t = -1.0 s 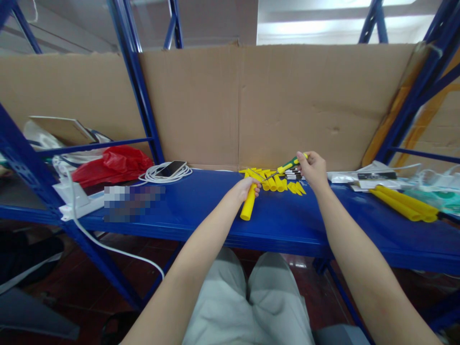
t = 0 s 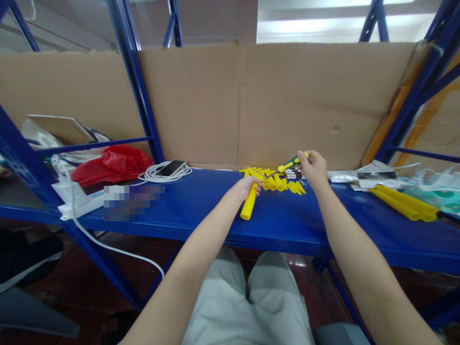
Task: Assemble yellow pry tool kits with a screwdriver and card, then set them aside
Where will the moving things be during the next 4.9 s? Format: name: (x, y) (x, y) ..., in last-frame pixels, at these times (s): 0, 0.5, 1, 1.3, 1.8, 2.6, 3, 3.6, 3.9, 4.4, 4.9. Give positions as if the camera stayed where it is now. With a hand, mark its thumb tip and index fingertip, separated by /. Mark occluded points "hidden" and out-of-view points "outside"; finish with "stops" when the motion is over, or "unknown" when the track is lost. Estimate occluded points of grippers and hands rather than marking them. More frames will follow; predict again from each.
right hand: (297, 150)/(300, 158) (291, 151)/(295, 157) (288, 154)/(291, 159) (287, 152)/(294, 157) (290, 153)/(290, 158) (290, 155)/(291, 159) (290, 153)/(294, 159) (288, 153)/(295, 160) (290, 154)/(291, 158) (289, 154)/(295, 159) (289, 155)/(289, 157)

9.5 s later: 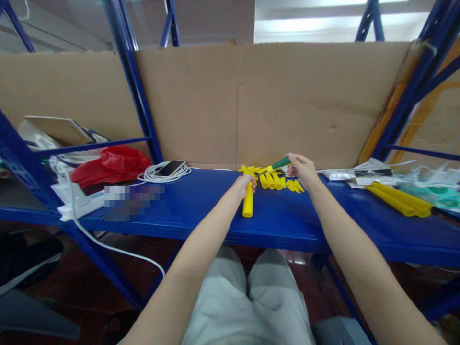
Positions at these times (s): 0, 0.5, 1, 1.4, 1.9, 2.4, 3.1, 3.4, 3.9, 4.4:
yellow T-shaped pry tool: (249, 196) (249, 196) (249, 195) (249, 196) (249, 195) (248, 193) (248, 193) (248, 193) (248, 191) (249, 187)
green and yellow screwdriver: (277, 165) (279, 166) (275, 163) (276, 163) (276, 164) (284, 167) (275, 185) (284, 190) stops
left hand: (257, 179)/(254, 176) (255, 180)/(255, 176) (254, 179)/(253, 174) (255, 177)/(254, 174) (254, 178)/(253, 174) (252, 177)/(249, 174) (253, 176)/(252, 173) (253, 175)/(253, 172) (255, 177)/(256, 165) (260, 189)/(268, 179)
right hand: (286, 151)/(286, 157) (287, 151)/(289, 161) (281, 156)/(283, 157) (282, 156)/(285, 159) (280, 157)/(285, 162) (289, 152)/(296, 158) (275, 182)/(281, 183) (286, 187)/(291, 186) (304, 181)/(305, 183) (306, 184)/(302, 179)

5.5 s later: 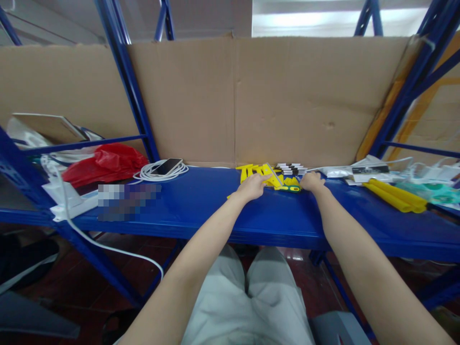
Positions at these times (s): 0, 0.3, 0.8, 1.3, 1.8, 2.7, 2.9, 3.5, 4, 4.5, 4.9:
left hand: (264, 183)/(270, 175) (260, 181)/(266, 173) (258, 180)/(264, 171) (258, 179)/(263, 171) (257, 180)/(264, 171) (256, 180)/(264, 167) (256, 181)/(267, 170) (258, 175)/(266, 161) (259, 175)/(255, 162) stops

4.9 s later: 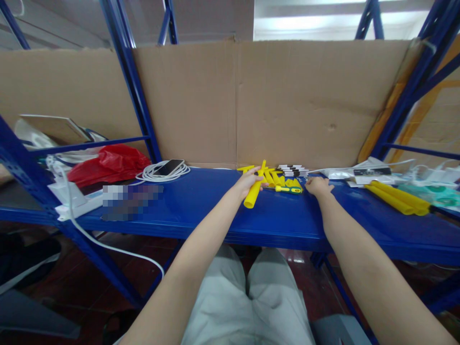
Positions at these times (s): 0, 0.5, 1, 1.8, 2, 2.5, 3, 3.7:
left hand: (263, 178)/(260, 165) (262, 179)/(260, 165) (262, 179)/(260, 165) (264, 178)/(262, 165) (265, 177)/(265, 164) (265, 177)/(266, 167) (266, 179)/(268, 170) (266, 176)/(269, 166)
right hand: (307, 183)/(305, 185) (305, 183)/(304, 184) (305, 184)/(302, 182) (286, 166)/(283, 167) (275, 165)/(274, 167) (271, 168)/(271, 170) (271, 170)/(272, 172) (270, 165)/(270, 166)

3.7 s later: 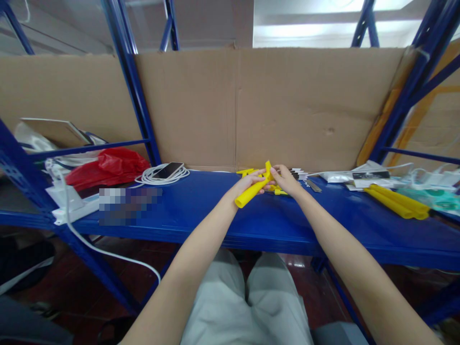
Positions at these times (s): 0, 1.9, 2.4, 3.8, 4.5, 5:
green and yellow screwdriver: (281, 193) (290, 163) (288, 162) (281, 161) stops
left hand: (265, 179)/(268, 169) (256, 178)/(259, 169) (257, 178)/(261, 169) (256, 176)/(255, 166) stops
right hand: (269, 168)/(270, 169) (306, 147)/(301, 157) (302, 147)/(298, 160) (297, 146)/(291, 155) (297, 149)/(295, 162) (301, 147)/(289, 158)

